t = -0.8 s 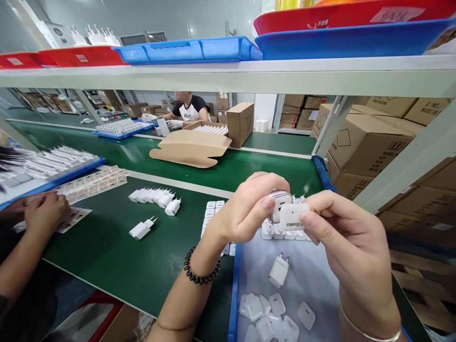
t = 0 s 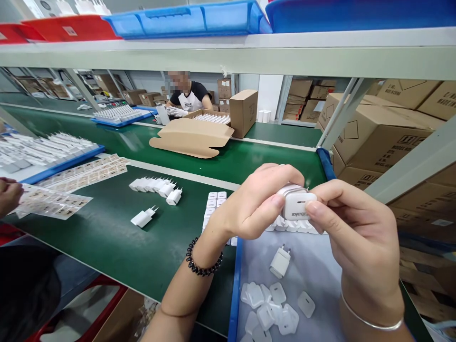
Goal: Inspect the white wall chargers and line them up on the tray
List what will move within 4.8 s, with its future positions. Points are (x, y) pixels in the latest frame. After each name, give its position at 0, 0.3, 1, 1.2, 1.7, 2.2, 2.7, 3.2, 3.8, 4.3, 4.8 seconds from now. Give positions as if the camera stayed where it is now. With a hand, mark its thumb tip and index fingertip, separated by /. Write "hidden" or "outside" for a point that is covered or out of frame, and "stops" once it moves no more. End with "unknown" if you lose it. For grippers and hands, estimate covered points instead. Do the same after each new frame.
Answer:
white wall charger: (291, 199) (291, 199) (291, 204) (292, 205) (295, 212) (297, 208) (294, 205) (293, 201) (288, 197) (287, 202) (286, 202)
white charger faceplate with logo: (300, 206) (300, 206) (304, 210) (305, 211) (305, 218) (306, 215) (303, 210) (303, 205) (295, 202) (293, 205) (291, 205)
left hand: (302, 209)/(297, 202) (302, 209)/(295, 202) (309, 226)/(304, 206) (305, 226)/(305, 207) (306, 234)/(310, 213) (313, 228)/(306, 208) (310, 227)/(303, 206) (301, 234)/(302, 199) (301, 234)/(301, 191) (294, 236)/(299, 194) (289, 234)/(299, 200)
right hand: (304, 200)/(311, 221) (305, 201)/(311, 221) (308, 204)/(316, 226) (308, 207)/(318, 230) (305, 210)/(326, 241) (306, 208)/(327, 237) (305, 208)/(322, 233) (307, 203)/(324, 227) (292, 205)/(322, 222) (290, 224)/(299, 187) (290, 219)/(291, 197)

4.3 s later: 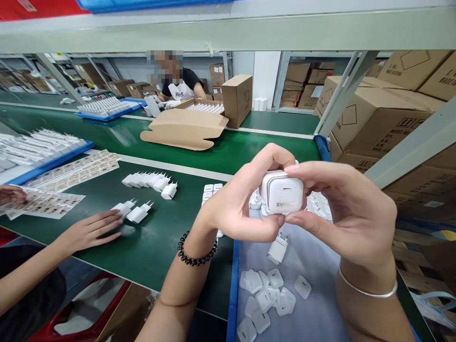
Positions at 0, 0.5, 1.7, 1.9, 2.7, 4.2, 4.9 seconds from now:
white wall charger: (279, 192) (279, 192) (278, 199) (279, 199) (277, 197) (275, 200) (283, 211)
white charger faceplate with logo: (286, 195) (284, 195) (289, 204) (290, 202) (287, 200) (283, 205) (286, 216)
left hand: (287, 226)/(293, 183) (283, 224)/(293, 189) (279, 228)/(292, 196) (279, 227)/(293, 194) (277, 226)/(287, 192) (276, 210)/(288, 190) (313, 254)/(298, 197)
right hand: (283, 214)/(291, 176) (283, 210)/(282, 187) (293, 213)/(283, 203) (292, 212)/(284, 200) (286, 215)/(278, 188) (278, 220)/(284, 187) (270, 231)/(283, 193)

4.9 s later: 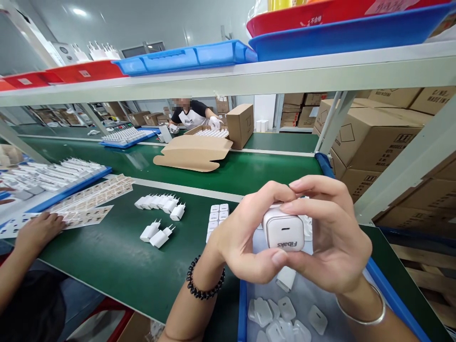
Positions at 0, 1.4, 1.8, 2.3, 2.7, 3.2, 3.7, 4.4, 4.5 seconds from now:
white wall charger: (282, 229) (275, 242) (278, 214) (263, 218) (262, 216) (269, 231) (258, 214) (243, 193) (244, 193)
white charger faceplate with logo: (285, 234) (276, 244) (278, 215) (265, 219) (265, 217) (273, 232) (261, 212) (247, 190) (248, 188)
left hand: (307, 266)/(295, 217) (285, 225)/(296, 238) (268, 195)/(285, 218) (254, 193)/(278, 219) (258, 194)/(284, 218) (273, 215)/(292, 227) (283, 211)/(294, 219) (242, 170)/(262, 195) (244, 166)/(265, 194)
right hand: (274, 248)/(281, 213) (278, 236)/(274, 236) (296, 200)/(277, 186) (268, 238)/(261, 200) (267, 230)/(266, 203) (272, 226)/(271, 222) (271, 223)/(267, 219) (265, 200)/(273, 195) (269, 195)/(279, 196)

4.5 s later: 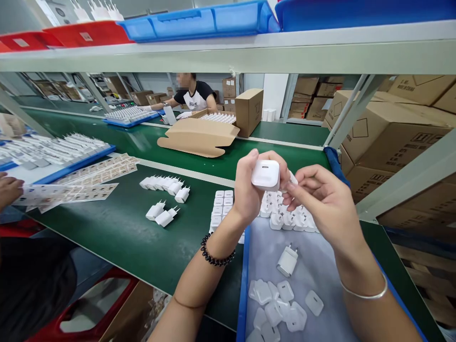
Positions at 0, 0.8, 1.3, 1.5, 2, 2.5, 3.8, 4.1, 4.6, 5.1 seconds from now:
white wall charger: (265, 176) (261, 222) (262, 215) (261, 221) (260, 222) (262, 217) (279, 226) (279, 226) hidden hidden
white wall charger: (287, 260) (287, 260) (287, 260) (287, 260) (287, 260) (287, 260) (301, 172) (311, 171) (317, 182) (327, 187)
white charger faceplate with logo: (293, 178) outside outside outside outside outside (387, 154) (352, 163) (349, 190) (338, 186)
left hand: (263, 148)/(282, 180) (256, 229)/(264, 226) (262, 223)/(267, 216) (257, 218)/(265, 223) (262, 228)/(261, 215) (262, 224)/(261, 220) (321, 185)/(303, 169) (344, 187)/(317, 167) (343, 210)/(326, 176) (355, 214)/(340, 182)
right hand: (284, 183)/(294, 184) outside unknown

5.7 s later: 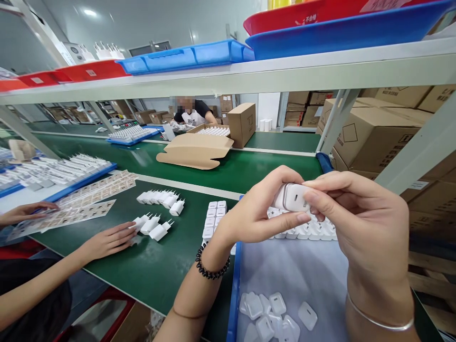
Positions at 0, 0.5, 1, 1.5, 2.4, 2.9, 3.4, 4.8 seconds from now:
white wall charger: (287, 198) (286, 201) (287, 203) (291, 204) (290, 205) (291, 205) (291, 204) (272, 192)
white charger faceplate with logo: (297, 198) (298, 202) (299, 205) (302, 206) (300, 207) (300, 208) (298, 207) (275, 197)
left hand: (313, 224)/(305, 192) (311, 229)/(301, 186) (313, 232)/(303, 190) (314, 233)/(304, 200) (308, 234)/(303, 197) (302, 230)/(304, 197) (295, 216)/(300, 194) (289, 209)/(274, 184)
right hand: (302, 192)/(307, 193) (299, 194)/(307, 197) (300, 197)/(310, 202) (302, 196)/(316, 206) (299, 201)/(311, 208) (300, 200)/(312, 211) (298, 200)/(310, 214) (274, 213)/(278, 179)

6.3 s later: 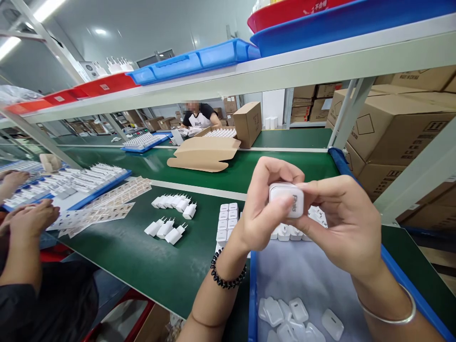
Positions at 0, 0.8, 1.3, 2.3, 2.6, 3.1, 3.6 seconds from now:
white wall charger: (285, 199) (284, 203) (295, 199) (302, 194) (308, 180) (263, 246) (262, 231)
white charger faceplate with logo: (287, 202) (287, 207) (296, 201) (303, 194) (319, 173) hidden hidden
left hand: (304, 202)/(292, 185) (306, 198)/(276, 188) (316, 211)/(284, 183) (286, 174)/(298, 175) (320, 199)/(311, 166) (261, 257)/(266, 249) (257, 238)/(267, 229)
right hand: (283, 214)/(296, 196) (285, 213)/(281, 196) (293, 209)/(295, 188) (293, 207)/(301, 186) (311, 186)/(315, 169) (421, 176)/outside (455, 163)/outside

